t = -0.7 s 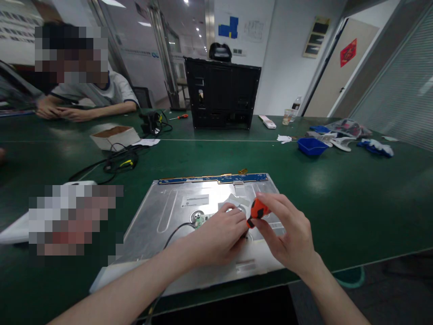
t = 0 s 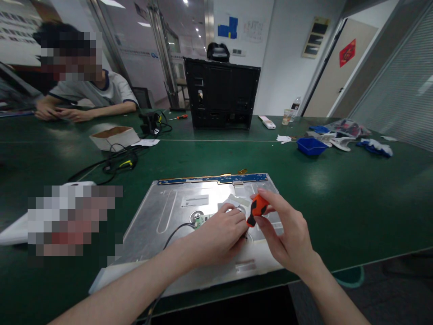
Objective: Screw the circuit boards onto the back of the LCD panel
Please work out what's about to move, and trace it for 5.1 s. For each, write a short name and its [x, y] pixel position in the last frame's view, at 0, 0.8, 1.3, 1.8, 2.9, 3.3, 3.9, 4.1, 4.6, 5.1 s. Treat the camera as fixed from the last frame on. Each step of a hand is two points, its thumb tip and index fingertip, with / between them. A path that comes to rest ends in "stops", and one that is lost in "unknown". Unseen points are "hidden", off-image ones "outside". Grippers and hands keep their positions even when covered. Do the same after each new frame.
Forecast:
right hand: [262, 220]/[259, 192] [257, 219]/[257, 191] [256, 220]/[254, 192] [253, 222]/[257, 194] stops

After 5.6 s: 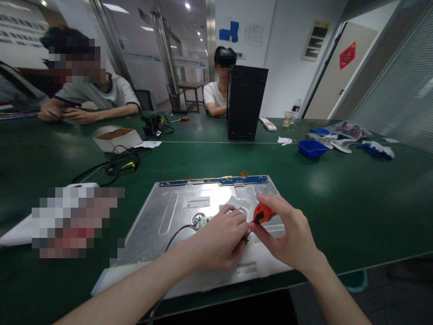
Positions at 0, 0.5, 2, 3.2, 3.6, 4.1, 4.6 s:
right hand: [255, 223]/[257, 197] [258, 223]/[258, 198] [256, 223]/[256, 201] [258, 225]/[271, 202] [267, 218]/[263, 196] [264, 220]/[265, 199] [259, 223]/[271, 201]

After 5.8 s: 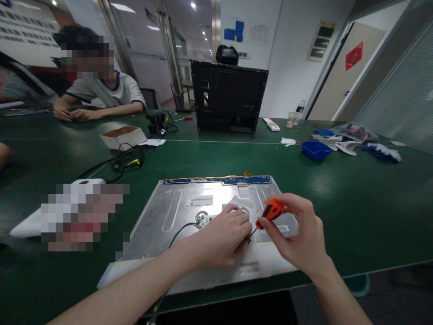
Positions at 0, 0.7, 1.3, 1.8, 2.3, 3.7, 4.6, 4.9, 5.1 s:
right hand: [264, 220]/[275, 199] [265, 220]/[272, 199] [265, 224]/[271, 201] [268, 219]/[266, 195] [266, 220]/[271, 201] [265, 223]/[266, 199] stops

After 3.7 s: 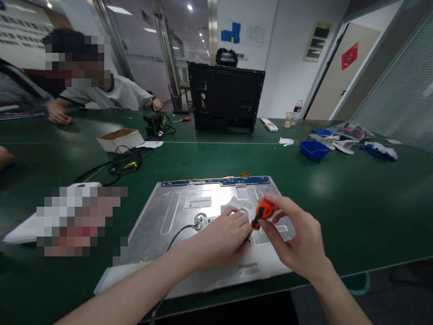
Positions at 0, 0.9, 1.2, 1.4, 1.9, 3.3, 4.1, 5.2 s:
orange and black screwdriver: [262, 213] [263, 212] [263, 212] [263, 213] [262, 211] [261, 210] [264, 212] [283, 207]
right hand: [263, 224]/[264, 199] [262, 220]/[263, 196] [264, 220]/[263, 196] [263, 221]/[263, 197] [262, 220]/[261, 196] [266, 222]/[263, 189] [264, 224]/[265, 195] [280, 217]/[291, 185]

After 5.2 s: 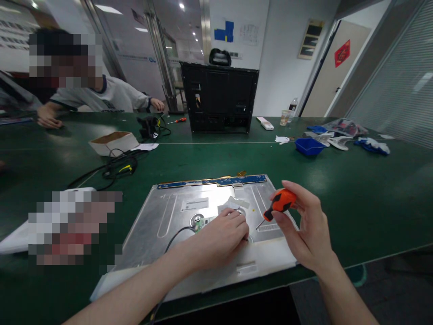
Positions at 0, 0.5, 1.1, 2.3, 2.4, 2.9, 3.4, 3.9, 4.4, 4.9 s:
orange and black screwdriver: [277, 205] [279, 204] [279, 205] [258, 212] [258, 212] [258, 211] [278, 209] [270, 217] [273, 232] [294, 202]
silver LCD panel with circuit boards: [202, 228] [202, 228] [202, 228] [202, 228] [202, 228] [202, 228] [202, 228] [202, 228] [207, 231] [269, 216]
left hand: [244, 242]/[244, 243] [241, 241]/[243, 243] [242, 239]/[243, 243] [241, 243]/[246, 242] [240, 244]/[246, 241] [239, 244]/[244, 243] [239, 245]/[242, 244] [173, 239]/[180, 221] [154, 278]/[161, 239] [240, 271]/[231, 227]
right hand: [275, 215]/[284, 184] [278, 215]/[286, 184] [278, 215]/[285, 185] [254, 222]/[255, 198] [254, 221]/[256, 196] [252, 220]/[258, 195] [267, 219]/[283, 195] [268, 218]/[263, 213] [272, 231]/[265, 221] [286, 199]/[292, 206]

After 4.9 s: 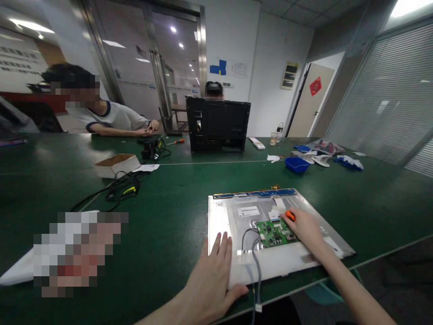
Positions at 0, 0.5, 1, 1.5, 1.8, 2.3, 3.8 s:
orange and black screwdriver: [290, 216] [321, 206] [335, 224] [333, 224] [335, 217] [317, 197] hidden
silver LCD panel with circuit boards: [269, 229] [292, 216] [298, 214] [297, 214] [297, 214] [315, 206] [325, 204]
left hand: [246, 287]/[234, 243] [289, 258]/[266, 225] [295, 254]/[270, 221] unknown
right hand: [282, 213]/[288, 220] [313, 205]/[316, 209] [323, 221]/[327, 226] [327, 224]/[323, 224] [329, 220]/[325, 220] [310, 197]/[311, 200] unknown

